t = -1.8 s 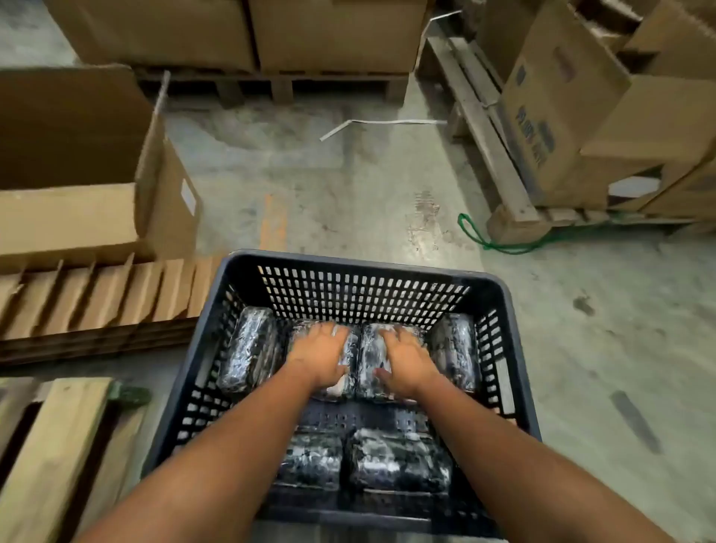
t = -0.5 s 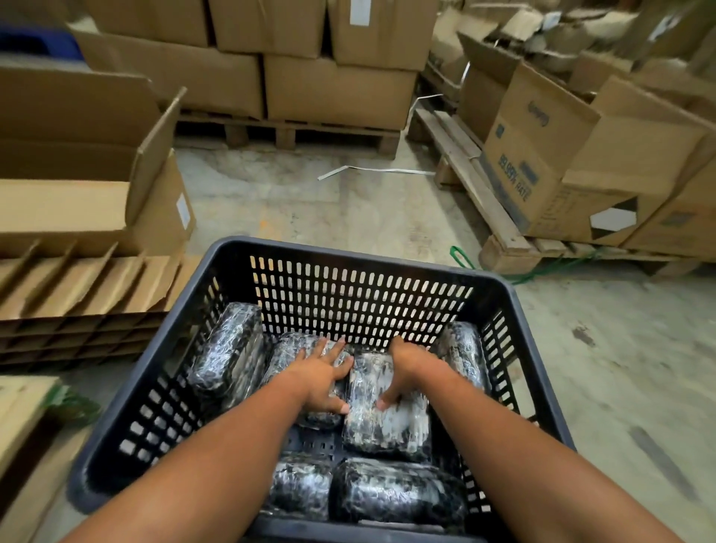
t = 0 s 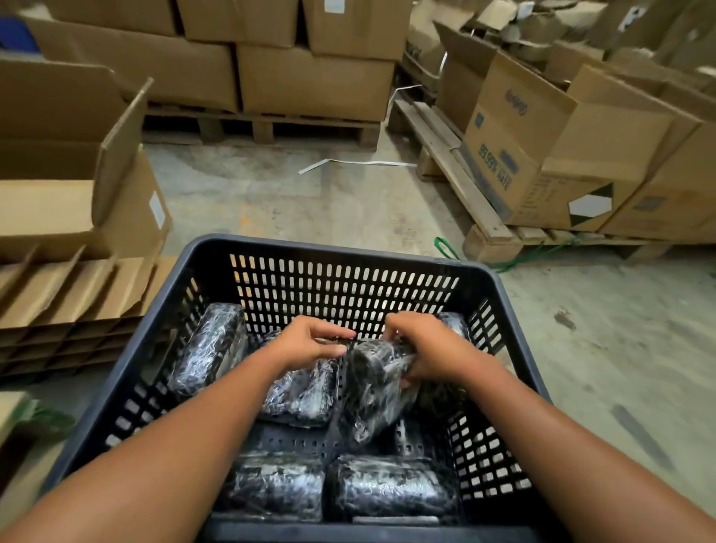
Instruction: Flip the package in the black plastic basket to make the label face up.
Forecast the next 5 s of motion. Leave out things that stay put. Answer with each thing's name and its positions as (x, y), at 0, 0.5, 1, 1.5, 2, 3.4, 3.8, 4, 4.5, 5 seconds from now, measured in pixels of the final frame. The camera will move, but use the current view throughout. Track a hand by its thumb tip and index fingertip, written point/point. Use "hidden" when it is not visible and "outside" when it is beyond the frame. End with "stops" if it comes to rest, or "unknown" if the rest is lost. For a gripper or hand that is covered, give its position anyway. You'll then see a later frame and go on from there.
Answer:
black plastic-wrapped package with white label: (378, 390) (396, 354) (363, 364) (379, 377) (379, 380) (385, 412) stops
black plastic-wrapped package with white label: (450, 358) (450, 358) (450, 358) (450, 358) (440, 367) (400, 322) (386, 341) (381, 354) (384, 363) (387, 398)
left hand: (347, 353)/(356, 334) (357, 355)/(370, 333) (359, 365)/(359, 331) (383, 399)/(358, 334) (366, 426)/(364, 348) (381, 325)/(372, 279) (377, 329)/(344, 284) (383, 395)/(350, 303) (371, 418)/(362, 322) (363, 420)/(376, 350)
right hand: (397, 379)/(388, 348) (412, 327)/(414, 292) (371, 417)/(388, 316) (394, 432)/(403, 350) (430, 354)/(444, 327) (413, 295)/(436, 259) (392, 392)/(417, 293) (388, 405)/(404, 302) (390, 408)/(414, 321) (427, 440)/(408, 379)

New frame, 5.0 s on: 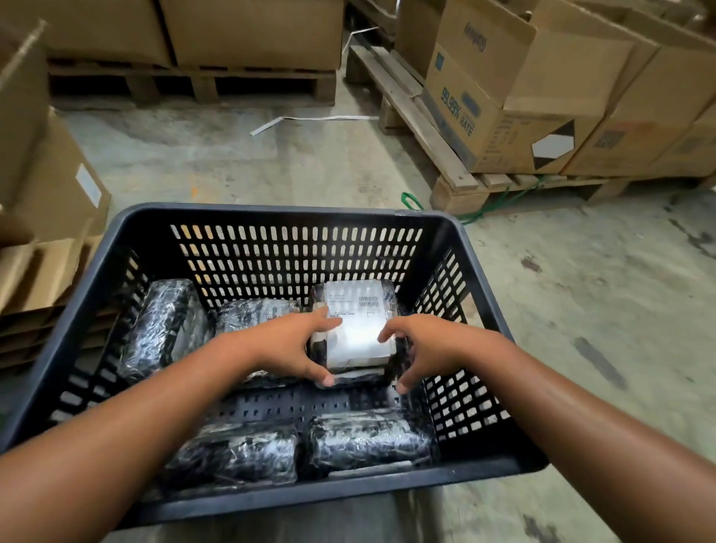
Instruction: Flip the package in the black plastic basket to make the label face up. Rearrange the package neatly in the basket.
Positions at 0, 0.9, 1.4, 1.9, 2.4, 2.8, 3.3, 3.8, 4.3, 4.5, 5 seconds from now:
black plastic-wrapped package with white label: (369, 443) (358, 395) (360, 306) (355, 293) (355, 300) stops
black plastic-wrapped package with white label: (256, 336) (256, 336) (256, 336) (256, 336) (256, 336) (256, 336) (256, 336) (251, 341) (240, 332) (243, 329) (232, 309)
black plastic-wrapped package with white label: (164, 330) (164, 330) (164, 330) (164, 330) (164, 330) (164, 330) (164, 330) (162, 353) (146, 357) stops
left hand: (333, 381)/(343, 311) (321, 398)/(346, 357) (318, 286)/(339, 258) (319, 280)/(327, 247) (347, 342)/(329, 262) (344, 360)/(330, 267) (287, 322)/(272, 243) (196, 380)/(199, 292) (181, 379)/(189, 287) (178, 378)/(190, 286) (177, 378)/(188, 279)
right hand: (398, 391)/(377, 336) (399, 391)/(368, 349) (395, 266)/(376, 251) (362, 315)/(369, 239) (361, 344)/(376, 254) (363, 355)/(375, 261) (337, 298)/(345, 238) (247, 401)/(227, 325) (264, 353)/(206, 340) (255, 364)/(220, 355) (239, 317)/(217, 273)

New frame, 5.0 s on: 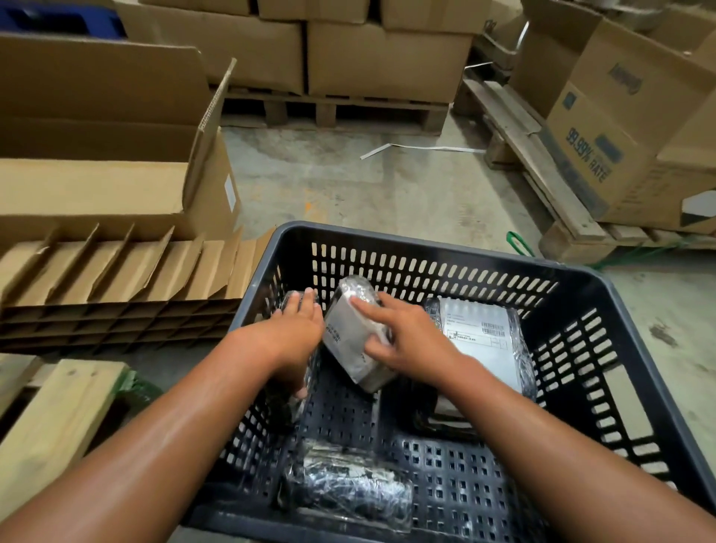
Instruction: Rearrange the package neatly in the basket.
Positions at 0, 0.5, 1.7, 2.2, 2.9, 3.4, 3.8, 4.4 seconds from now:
black plastic-wrapped package with white label: (360, 334) (396, 317) (407, 315) (385, 335) (377, 374) (376, 376) (383, 391) (383, 391)
black plastic-wrapped package with white label: (286, 367) (293, 373) (293, 373) (293, 373) (293, 373) (303, 350) (292, 357) (310, 351)
left hand: (302, 390)/(320, 295) (358, 327)/(368, 253) (369, 385)/(365, 251) (349, 390)/(352, 281) (341, 405)/(339, 342) (340, 357)/(335, 331) (282, 318)/(321, 306) (303, 299)/(335, 290)
right hand: (363, 342)/(348, 295) (429, 289)/(402, 251) (419, 312)/(416, 257) (395, 391)/(401, 278) (395, 414)/(409, 369) (381, 386)/(407, 365) (292, 413)/(316, 354) (314, 359)/(342, 310)

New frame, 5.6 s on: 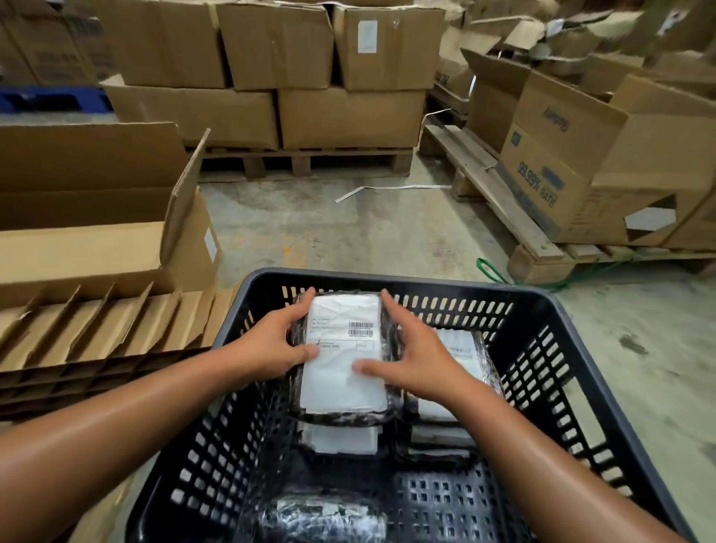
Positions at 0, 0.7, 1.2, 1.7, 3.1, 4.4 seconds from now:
black plastic-wrapped package with white label: (343, 357) (343, 386) (342, 391) (344, 412) stops
black plastic-wrapped package with white label: (323, 519) (323, 519) (323, 519) (323, 519) (343, 393) (346, 369)
left hand: (317, 349)/(314, 286) (335, 418)/(321, 338) (313, 440)/(317, 342) (290, 435)/(328, 385) (318, 371)/(348, 326) (325, 424)/(328, 323)
right hand: (353, 366)/(381, 290) (351, 439)/(363, 341) (355, 445)/(365, 384) (366, 446)/(353, 402) (384, 343)/(365, 337) (350, 420)/(375, 325)

